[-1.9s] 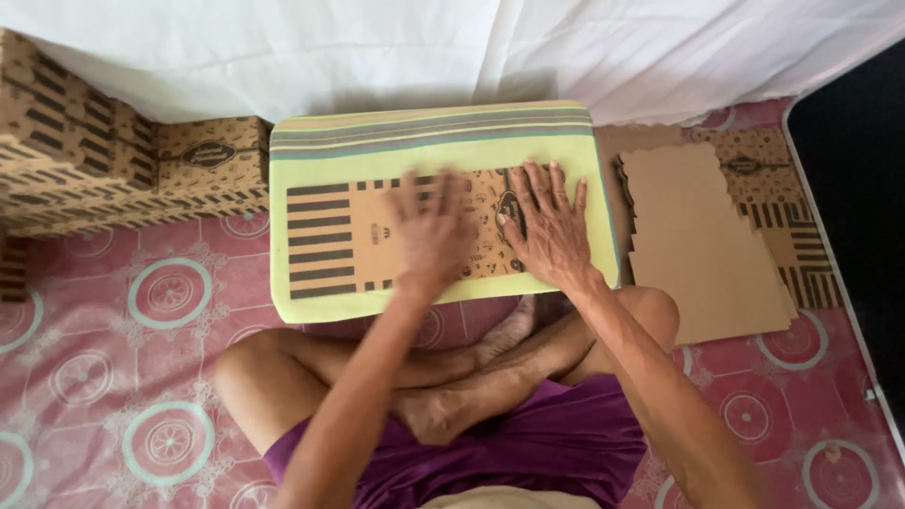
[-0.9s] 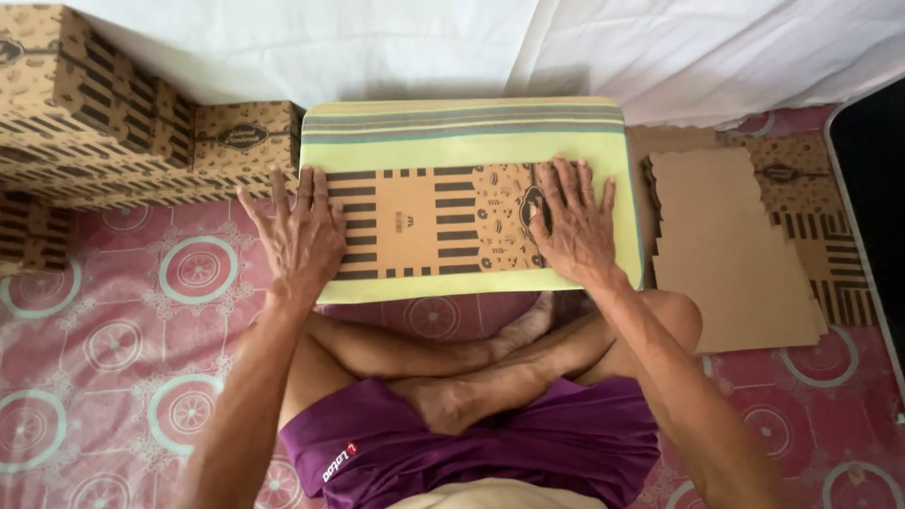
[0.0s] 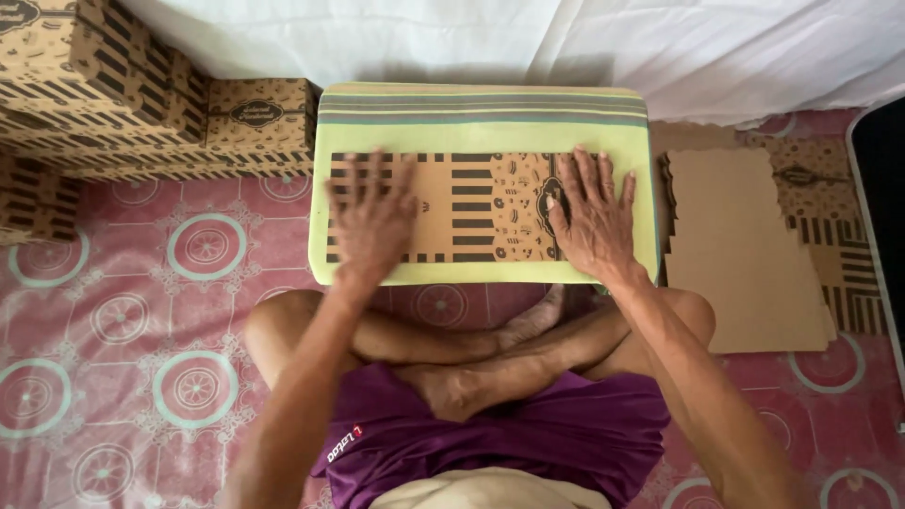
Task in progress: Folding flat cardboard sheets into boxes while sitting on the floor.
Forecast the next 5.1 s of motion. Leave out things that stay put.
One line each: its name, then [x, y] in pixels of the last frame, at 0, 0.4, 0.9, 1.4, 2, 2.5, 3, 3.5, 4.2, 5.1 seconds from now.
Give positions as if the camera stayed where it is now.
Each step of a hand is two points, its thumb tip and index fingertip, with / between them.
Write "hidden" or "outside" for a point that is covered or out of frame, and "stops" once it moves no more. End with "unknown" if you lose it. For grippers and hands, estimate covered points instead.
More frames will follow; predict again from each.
left hand: [412, 193]/[414, 153] [367, 198]/[371, 156] [450, 191]/[462, 143] [477, 187]/[488, 150] [478, 192]/[489, 153] stops
right hand: [553, 200]/[562, 154] [541, 201]/[546, 156] [476, 205]/[484, 160] [494, 251]/[498, 208] [519, 286]/[519, 238] [527, 197]/[540, 155] [554, 273]/[560, 225] [517, 290]/[541, 239] [550, 278]/[554, 244] [523, 199]/[543, 161]

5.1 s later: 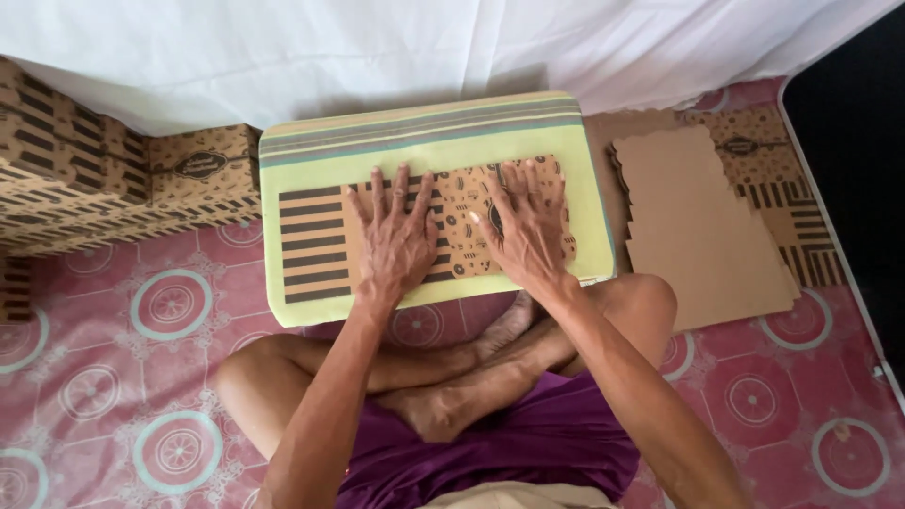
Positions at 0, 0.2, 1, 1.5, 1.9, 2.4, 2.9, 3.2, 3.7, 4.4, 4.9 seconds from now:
left hand: [429, 216]/[432, 174] [426, 216]/[427, 176] [450, 279]/[437, 292] [369, 291]/[360, 311] [304, 304]/[300, 329] [290, 231]/[271, 235] [429, 218]/[402, 176] [431, 220]/[402, 174] [429, 217]/[402, 175] [426, 222]/[400, 179] [447, 193]/[431, 200]
right hand: [473, 213]/[485, 174] [475, 212]/[485, 174] [476, 216]/[484, 176] [478, 218]/[485, 176] [476, 216]/[486, 178] [478, 217]/[486, 176] [469, 223]/[483, 176] [431, 265]/[438, 220] [577, 252]/[574, 221] [444, 224]/[445, 174] [442, 226]/[450, 175]

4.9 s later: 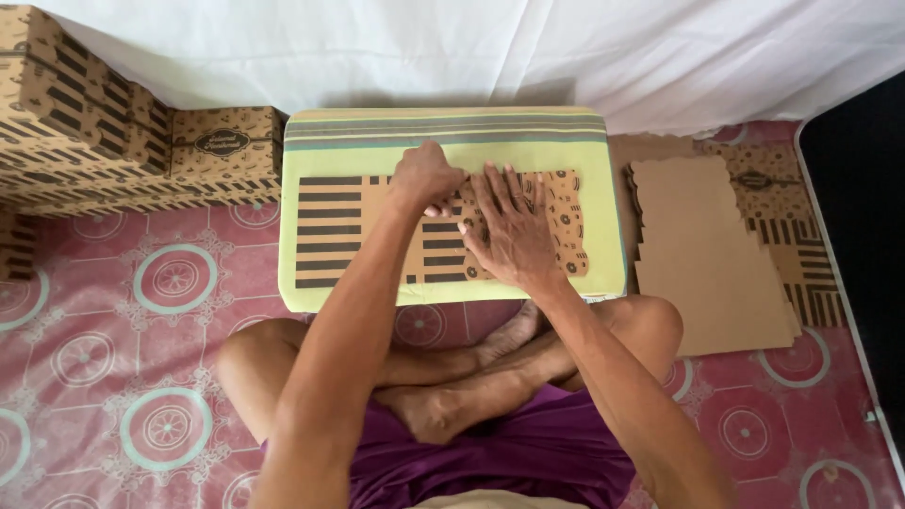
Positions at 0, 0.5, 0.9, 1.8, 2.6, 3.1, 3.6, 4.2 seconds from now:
left hand: [464, 194]/[447, 200] [440, 182]/[432, 186] [378, 178]/[373, 188] [263, 146]/[250, 151] [450, 219]/[444, 177] [448, 217]/[441, 174] [450, 216]/[430, 177] [517, 229]/[512, 190]
right hand: [458, 226]/[471, 176] [460, 228]/[469, 176] [459, 227]/[468, 178] [460, 226]/[468, 176] [495, 206]/[489, 167] [553, 181]/[542, 168] [563, 192]/[555, 186] [545, 194]/[545, 191]

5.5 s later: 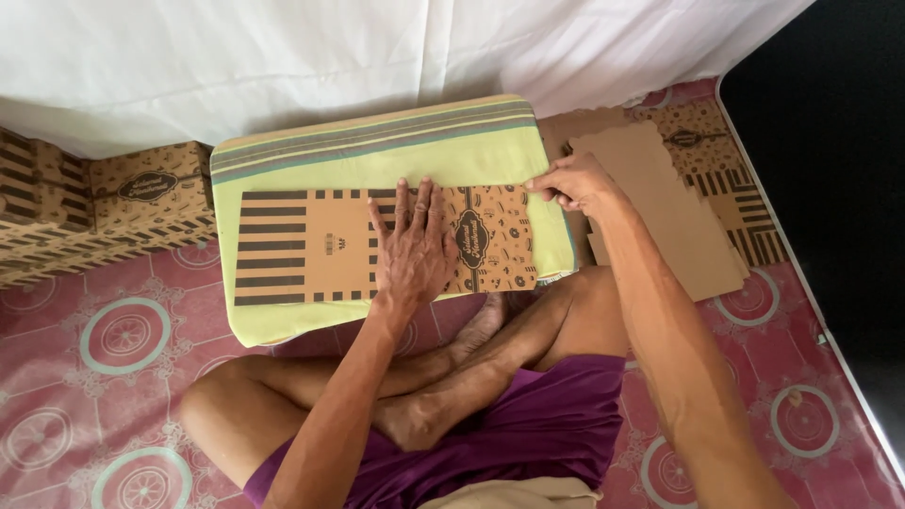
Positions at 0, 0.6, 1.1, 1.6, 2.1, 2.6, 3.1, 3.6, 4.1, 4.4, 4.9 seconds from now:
left hand: [449, 236]/[440, 187] [452, 232]/[441, 189] [326, 231]/[302, 188] [287, 236]/[254, 195] [286, 234]/[253, 199] [280, 234]/[252, 200] [279, 234]/[250, 200] [263, 231]/[236, 201] [285, 241]/[263, 214] [328, 235]/[311, 201] [346, 248]/[318, 214]
right hand: [532, 189]/[545, 189] [452, 225]/[451, 190] [461, 228]/[466, 186] [483, 299]/[470, 237] [495, 295]/[494, 242] [512, 288]/[496, 255] [522, 270]/[500, 261] [520, 260]/[495, 254] [504, 278]/[486, 237] [464, 175]/[462, 156] [438, 150]/[450, 160]

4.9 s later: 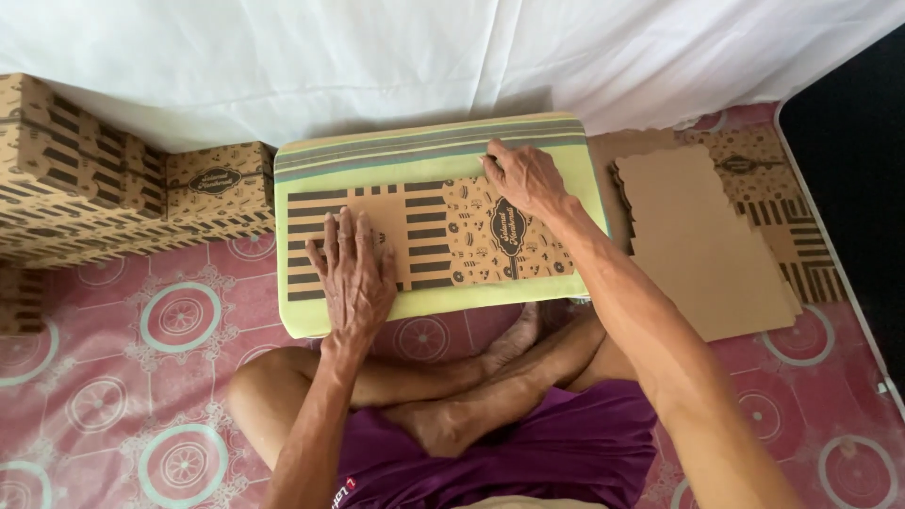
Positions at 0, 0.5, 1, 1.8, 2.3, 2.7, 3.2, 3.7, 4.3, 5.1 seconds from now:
left hand: [391, 247]/[367, 214] [406, 259]/[381, 220] [404, 258]/[382, 219] [404, 259]/[381, 219] [404, 259]/[381, 219] [404, 257]/[381, 219] [388, 231]/[364, 197] [456, 224]/[452, 184] [366, 232]/[341, 198] [455, 281]/[463, 241]
right hand: [485, 159]/[495, 169] [484, 176]/[496, 175] [519, 163]/[531, 159] [532, 168]/[530, 169] [471, 210]/[470, 181] [441, 244]/[444, 197] [476, 247]/[482, 192] [494, 235]/[482, 194] [474, 256]/[481, 196] [485, 243]/[479, 196]

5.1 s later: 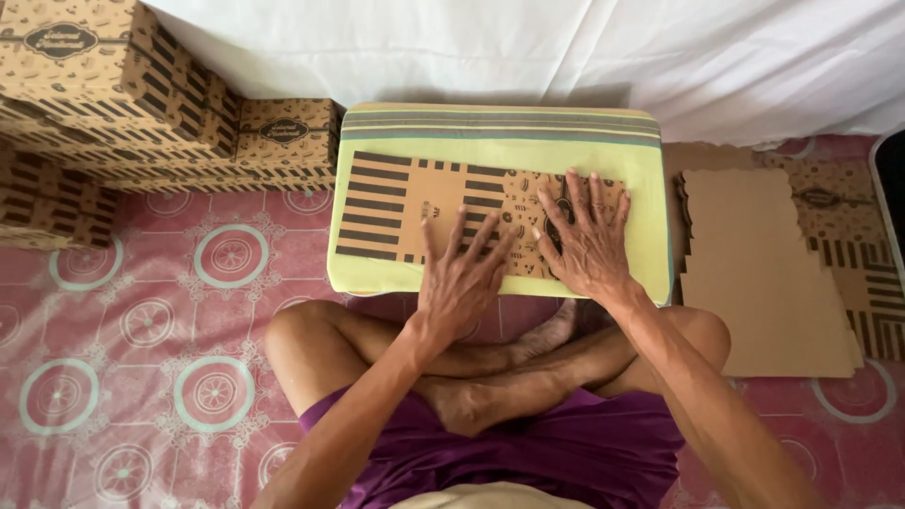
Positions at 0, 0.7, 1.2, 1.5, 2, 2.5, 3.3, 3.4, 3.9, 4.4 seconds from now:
left hand: [500, 266]/[515, 227] [478, 190]/[480, 156] [454, 206]/[455, 167] [538, 224]/[535, 182] [417, 194]/[404, 157] [436, 202]/[412, 154] [501, 220]/[511, 185] [511, 218]/[516, 181] [534, 244]/[526, 202] [527, 311]/[521, 263]
right hand: [536, 233]/[539, 185] [534, 237]/[538, 186] [531, 237]/[540, 185] [550, 232]/[540, 187] [546, 233]/[543, 190] [554, 237]/[557, 188] stops

